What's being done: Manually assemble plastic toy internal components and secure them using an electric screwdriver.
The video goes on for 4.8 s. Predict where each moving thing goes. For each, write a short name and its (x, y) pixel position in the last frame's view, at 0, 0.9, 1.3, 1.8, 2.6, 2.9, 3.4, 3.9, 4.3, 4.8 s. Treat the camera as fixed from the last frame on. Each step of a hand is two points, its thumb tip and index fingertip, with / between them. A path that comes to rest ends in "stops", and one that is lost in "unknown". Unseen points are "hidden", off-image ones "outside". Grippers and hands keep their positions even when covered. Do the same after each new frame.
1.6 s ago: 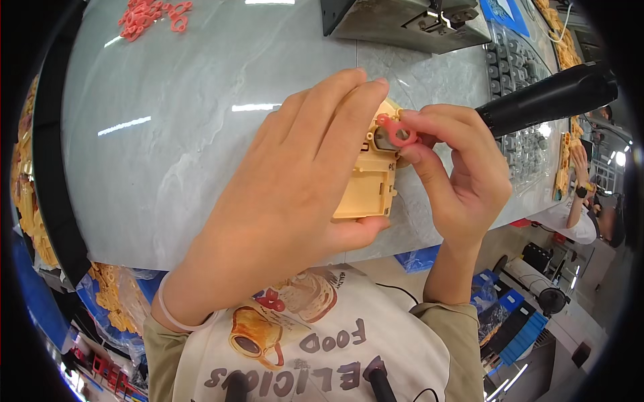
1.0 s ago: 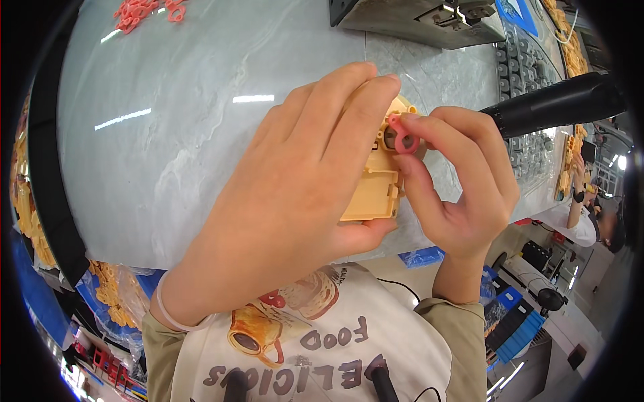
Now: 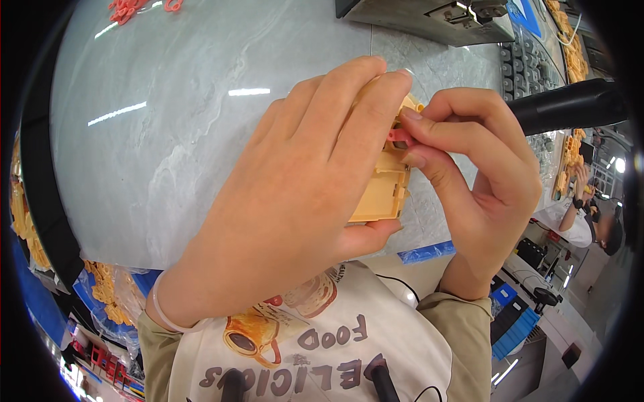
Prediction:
pink plastic ring bracket: (399, 136) (402, 136) (409, 137) (394, 136) (414, 139) stops
black electric screwdriver: (565, 107) (565, 107) (565, 107) (565, 107) (589, 109) hidden hidden hidden hidden hidden
yellow plastic toy housing: (388, 173) (390, 179) (387, 175) (371, 164) (375, 155) (373, 158) (378, 161) hidden hidden hidden
right hand: (409, 155)/(412, 123) (413, 149)/(419, 130) (409, 147)/(426, 130) (395, 151)/(416, 143) (542, 92)/(536, 67) unknown

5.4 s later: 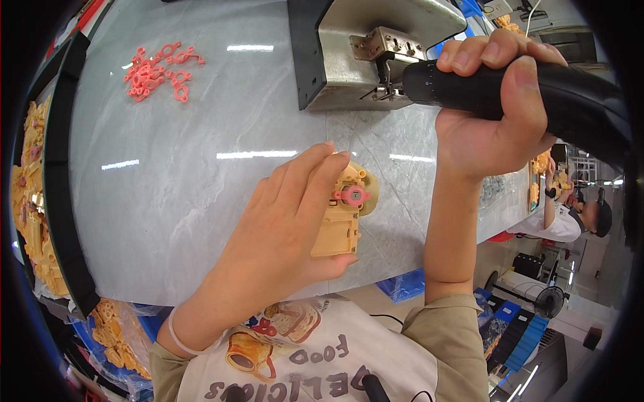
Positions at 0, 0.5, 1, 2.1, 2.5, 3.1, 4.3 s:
black electric screwdriver: (513, 92) (508, 68) (528, 72) (525, 90) (518, 86) (516, 87) (524, 87)
right hand: (525, 82)/(534, 41) (508, 37)/(503, 25) (508, 35)/(507, 22) (535, 38)/(538, 30) (528, 34)/(531, 25) (521, 38)/(525, 27) (543, 51)/(532, 46)

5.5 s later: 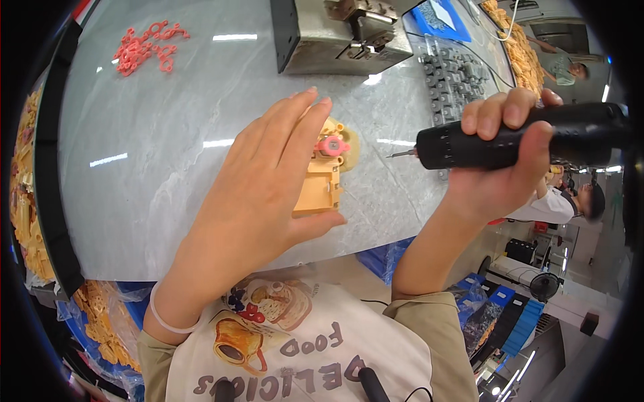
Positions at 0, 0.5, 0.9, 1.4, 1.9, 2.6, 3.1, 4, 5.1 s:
pink plastic ring bracket: (333, 147) (333, 147) (333, 147) (333, 147) (333, 147) (315, 144) (311, 143) (332, 146) (322, 142)
black electric screwdriver: (518, 137) (521, 110) (528, 136) (487, 125) (468, 127) (487, 151) (481, 151) (481, 143) (478, 144)
yellow plastic toy housing: (320, 169) (318, 171) (319, 171) (321, 172) (323, 174) (327, 192) stops
right hand: (556, 154)/(545, 85) (504, 137)/(511, 62) (536, 137)/(547, 85) (606, 187)/(569, 77) (569, 83)/(539, 58) (569, 142)/(552, 114) (564, 146)/(547, 116) (560, 145)/(539, 110) (551, 152)/(530, 110)

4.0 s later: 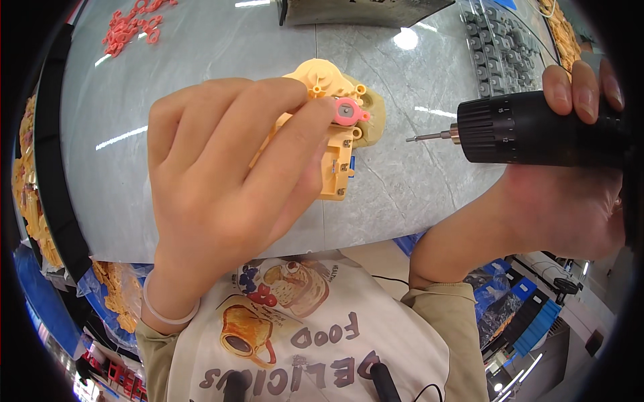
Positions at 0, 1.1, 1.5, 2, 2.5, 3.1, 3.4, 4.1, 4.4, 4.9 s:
pink plastic ring bracket: (346, 112) (335, 106) (337, 108) (341, 110) (344, 113) (344, 113) (344, 113) (357, 115) (363, 116) (356, 114)
black electric screwdriver: (543, 128) (537, 127) (534, 128) (535, 128) (540, 123) (536, 108) (528, 100) (544, 110) (539, 113) (539, 114)
yellow plastic toy housing: (332, 146) (332, 146) (332, 146) (332, 146) (332, 146) (323, 141) (329, 145) (336, 174) stops
left hand: (279, 138)/(320, 106) (339, 124)/(351, 106) (331, 128)/(350, 115) (334, 125)/(349, 108) (335, 210)/(325, 57) (338, 201)/(330, 61) (341, 197)/(331, 61) (340, 135)/(353, 101) (349, 135)/(354, 110) (319, 130)/(341, 103)

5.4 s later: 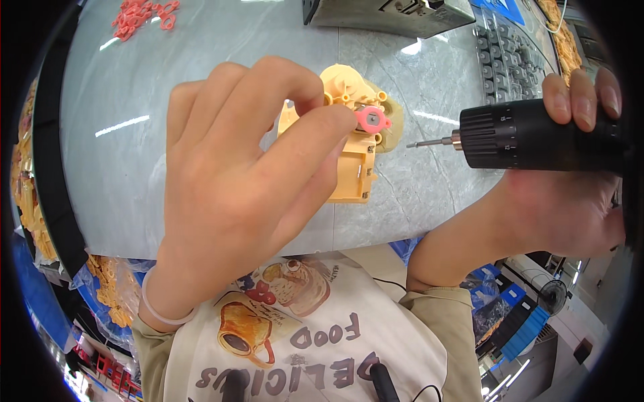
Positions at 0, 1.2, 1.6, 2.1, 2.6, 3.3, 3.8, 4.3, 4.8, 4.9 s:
black electric screwdriver: (543, 137) (539, 116) (533, 123) (528, 127) (535, 130) (540, 127) (535, 117) (533, 112) (528, 93) (526, 94)
left hand: (300, 142)/(335, 120) (294, 142)/(325, 118) (291, 156)/(334, 121) (286, 162)/(331, 122) (345, 127)/(356, 108) (324, 134)/(339, 106) (312, 164)/(320, 120) (314, 162)/(319, 119) (310, 161)/(314, 123) (307, 162)/(311, 123)
right hand: (610, 185)/(579, 97) (577, 116)/(560, 61) (583, 124)/(562, 67) (583, 129)/(560, 69) (583, 136)/(565, 75) (583, 141)/(561, 72) (576, 149)/(557, 79) (579, 158)/(553, 73) (560, 120)/(517, 46) (548, 106)/(529, 77)

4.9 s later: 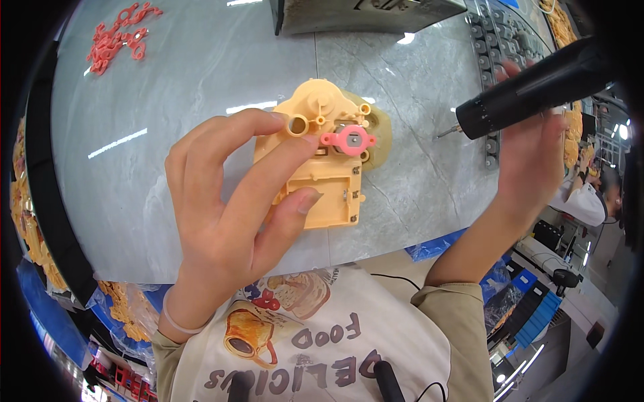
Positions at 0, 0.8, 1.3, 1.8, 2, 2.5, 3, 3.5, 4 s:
black electric screwdriver: (533, 88) (533, 88) (533, 88) (533, 88) (533, 88) (536, 86) (556, 142) (550, 137) (531, 136)
yellow plastic toy housing: (318, 161) (318, 161) (318, 161) (318, 161) (318, 161) (318, 161) (341, 169) (355, 174) (356, 175)
left hand: (296, 186)/(298, 143) (314, 216)/(306, 151) (311, 218)/(313, 153) (316, 208)/(307, 142) (286, 225)/(252, 107) (354, 229)/(348, 82) (346, 218)/(361, 88) (354, 215)/(366, 91) (355, 215)/(360, 88)
right hand: (556, 103)/(534, 71) (356, 153)/(358, 119) (371, 173)/(385, 139) (393, 178)/(394, 149) (588, 184)/(585, 146) (589, 138)/(530, 47) unknown

